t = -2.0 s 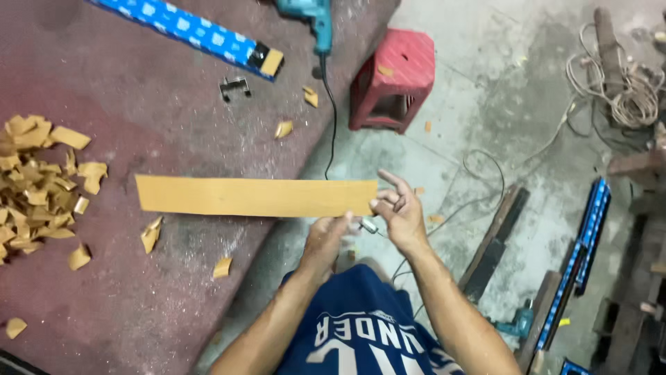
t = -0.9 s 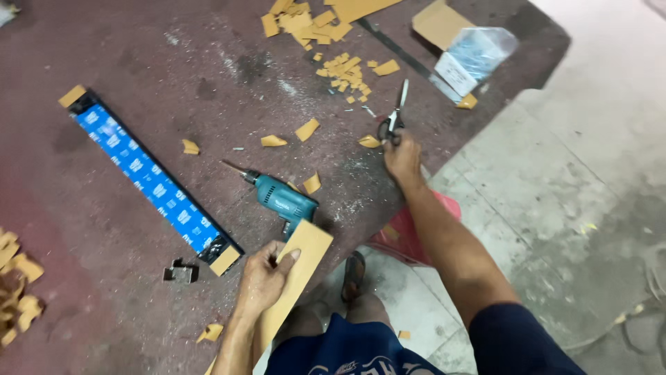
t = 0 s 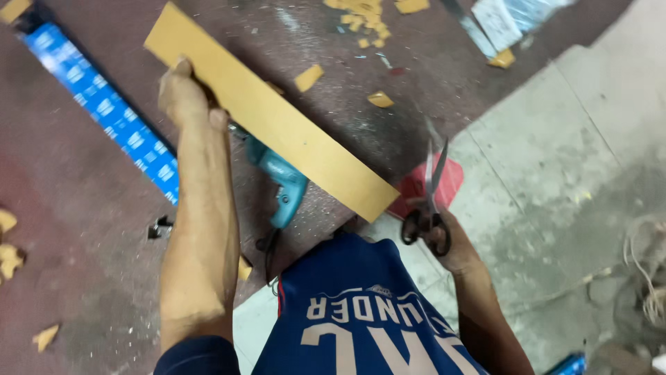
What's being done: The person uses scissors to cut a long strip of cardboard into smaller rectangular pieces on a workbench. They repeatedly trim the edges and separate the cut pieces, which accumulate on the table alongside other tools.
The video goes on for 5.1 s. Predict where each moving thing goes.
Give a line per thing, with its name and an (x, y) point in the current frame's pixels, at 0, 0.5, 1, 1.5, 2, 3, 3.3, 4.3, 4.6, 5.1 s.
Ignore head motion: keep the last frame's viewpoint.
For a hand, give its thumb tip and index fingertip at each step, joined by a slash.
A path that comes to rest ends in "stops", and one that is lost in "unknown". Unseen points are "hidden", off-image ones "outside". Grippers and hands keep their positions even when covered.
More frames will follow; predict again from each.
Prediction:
long tan cardboard strip: (271, 117) (291, 152) (213, 313) outside outside (26, 359) (27, 356) (15, 368) (17, 367) (22, 364)
black-handled scissors: (430, 200) (433, 192) (323, 286) outside outside outside outside outside outside outside
left hand: (188, 60)/(182, 59) (202, 118)/(214, 116) (284, 290)/(275, 278) (173, 346)/(174, 342) (95, 358)/(105, 347) (75, 357)/(84, 339) (79, 357)/(85, 337) (73, 364)/(85, 347) (75, 363)/(87, 347) (77, 360)/(92, 346)
right hand: (435, 234)/(406, 204) (393, 209)/(408, 183) (318, 284)/(314, 247) outside/(250, 363) outside outside outside outside outside outside

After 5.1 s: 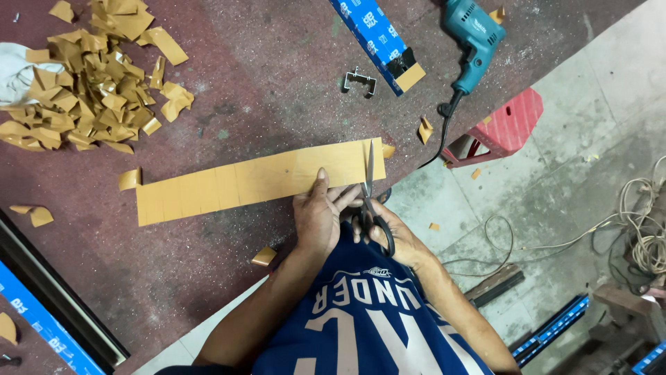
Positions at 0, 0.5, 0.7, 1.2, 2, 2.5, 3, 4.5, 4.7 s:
black-handled scissors: (368, 198) (371, 196) (370, 195) (370, 195) (368, 194) (367, 192) (366, 191) (360, 184) (357, 181)
left hand: (329, 174)/(331, 168) (328, 172)/(328, 164) (328, 171)/(328, 164) (327, 171)/(328, 167) (323, 169)/(322, 160) (324, 168)/(323, 160) (322, 167)/(322, 158) (318, 168)/(318, 160) (317, 165)/(323, 161)
right hand: (372, 230)/(350, 202) (373, 227)/(351, 200) (373, 226)/(352, 200) (371, 224)/(351, 201) (366, 224)/(351, 203) (365, 222)/(353, 203) (363, 222)/(353, 203) (353, 211)/(346, 194) (348, 209)/(345, 190)

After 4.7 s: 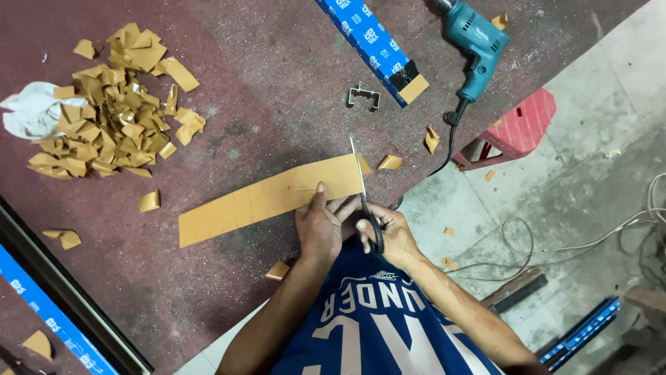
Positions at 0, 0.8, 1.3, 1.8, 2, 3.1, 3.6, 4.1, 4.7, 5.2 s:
long tan cardboard strip: (271, 197) (286, 189) (281, 171) (289, 165) (286, 167) (282, 178) (276, 179) stops
black-handled scissors: (364, 196) (406, 171) (429, 177) (396, 213) (395, 212) (384, 208) (383, 208) (382, 207) stops
left hand: (324, 182)/(330, 177) (340, 193)/(341, 189) (355, 183)/(347, 172) (375, 174)/(363, 158) (375, 175)/(363, 161) (363, 179)/(352, 166) stops
right hand: (357, 224)/(353, 205) (367, 202)/(382, 177) (391, 210)/(407, 179) (387, 250)/(379, 209) (387, 249)/(377, 210) (383, 241)/(366, 212) (377, 242)/(365, 212) (378, 237)/(363, 213) (379, 233)/(361, 210) (375, 233)/(360, 214)

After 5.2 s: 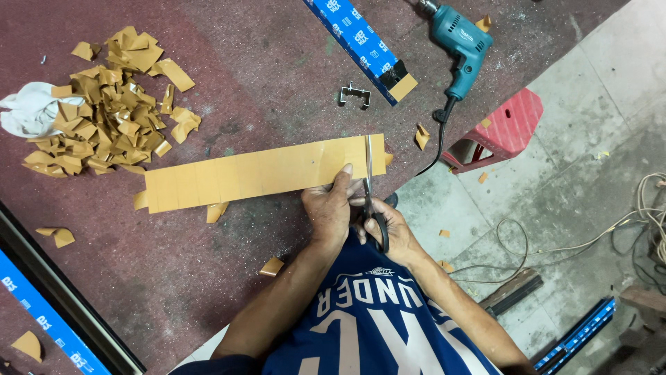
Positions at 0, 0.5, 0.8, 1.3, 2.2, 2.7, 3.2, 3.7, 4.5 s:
long tan cardboard strip: (265, 173) (266, 173) (265, 174) (266, 173) (265, 172) (295, 183) (295, 182) (258, 174) (260, 171)
black-handled scissors: (369, 193) (370, 193) (369, 192) (368, 187) (384, 163) (382, 166) (382, 168) (386, 178) (361, 196)
left hand: (352, 169)/(339, 160) (352, 170)/(340, 160) (352, 168)/(339, 158) (353, 171)/(339, 161) (334, 172)/(327, 167) (330, 187)/(335, 180) (332, 186)/(330, 181) (329, 170)/(323, 177) (338, 164)/(333, 160)
right hand: (366, 221)/(352, 204) (363, 221)/(353, 204) (361, 221)/(354, 205) (360, 215)/(353, 200) (366, 189)/(365, 168) (360, 192)/(372, 179) (359, 192)/(366, 176) (369, 208)/(373, 183) (358, 229)/(346, 203)

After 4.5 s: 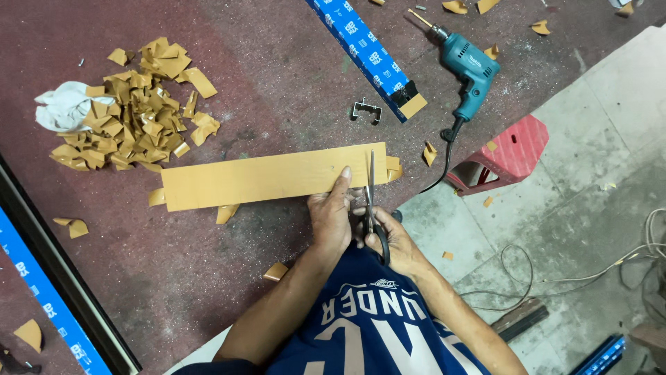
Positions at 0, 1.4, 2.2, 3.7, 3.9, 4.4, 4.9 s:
long tan cardboard strip: (275, 176) (268, 182) (269, 182) (271, 181) (274, 182) (265, 183) (269, 189)
black-handled scissors: (370, 206) (369, 205) (368, 203) (368, 202) (369, 199) (367, 197) (402, 179)
left hand: (350, 175)/(344, 170) (348, 175)/(344, 177) (347, 172)/(346, 178) (349, 174)/(344, 176) (353, 177)/(349, 179) (351, 173)/(344, 173) (343, 191)/(343, 191)
right hand: (365, 237)/(355, 213) (368, 235)/(354, 215) (366, 230)/(351, 214) (362, 230)/(354, 218) (362, 226)/(354, 214) (360, 224)/(355, 212) (377, 204)/(382, 182)

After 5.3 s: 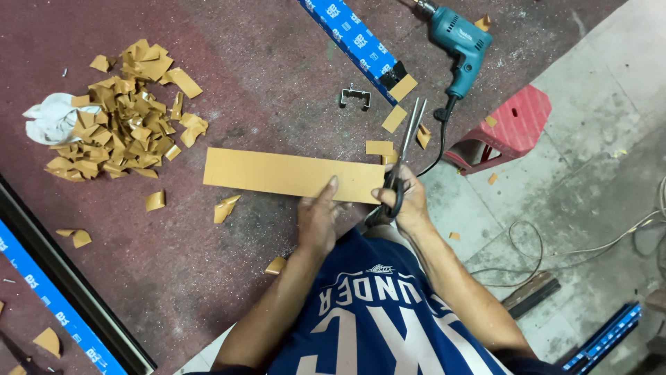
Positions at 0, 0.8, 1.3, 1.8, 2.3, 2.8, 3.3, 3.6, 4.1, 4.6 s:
long tan cardboard strip: (295, 175) (277, 159) (278, 163) stops
black-handled scissors: (402, 160) (373, 192) (368, 187) stops
left hand: (339, 179)/(346, 182) (332, 152)/(331, 147) (332, 155)/(327, 150) (335, 156)/(329, 151) (334, 153)/(329, 148) (335, 154)/(329, 149) (333, 151)/(327, 147) (333, 152)/(328, 147) (334, 158)/(329, 153) (333, 157)/(327, 153)
right hand: (367, 192)/(380, 169) (365, 223)/(356, 198) (364, 219)/(352, 199) (368, 215)/(351, 198) (367, 215)/(351, 200) (365, 214)/(353, 201) (362, 212)/(352, 200) stops

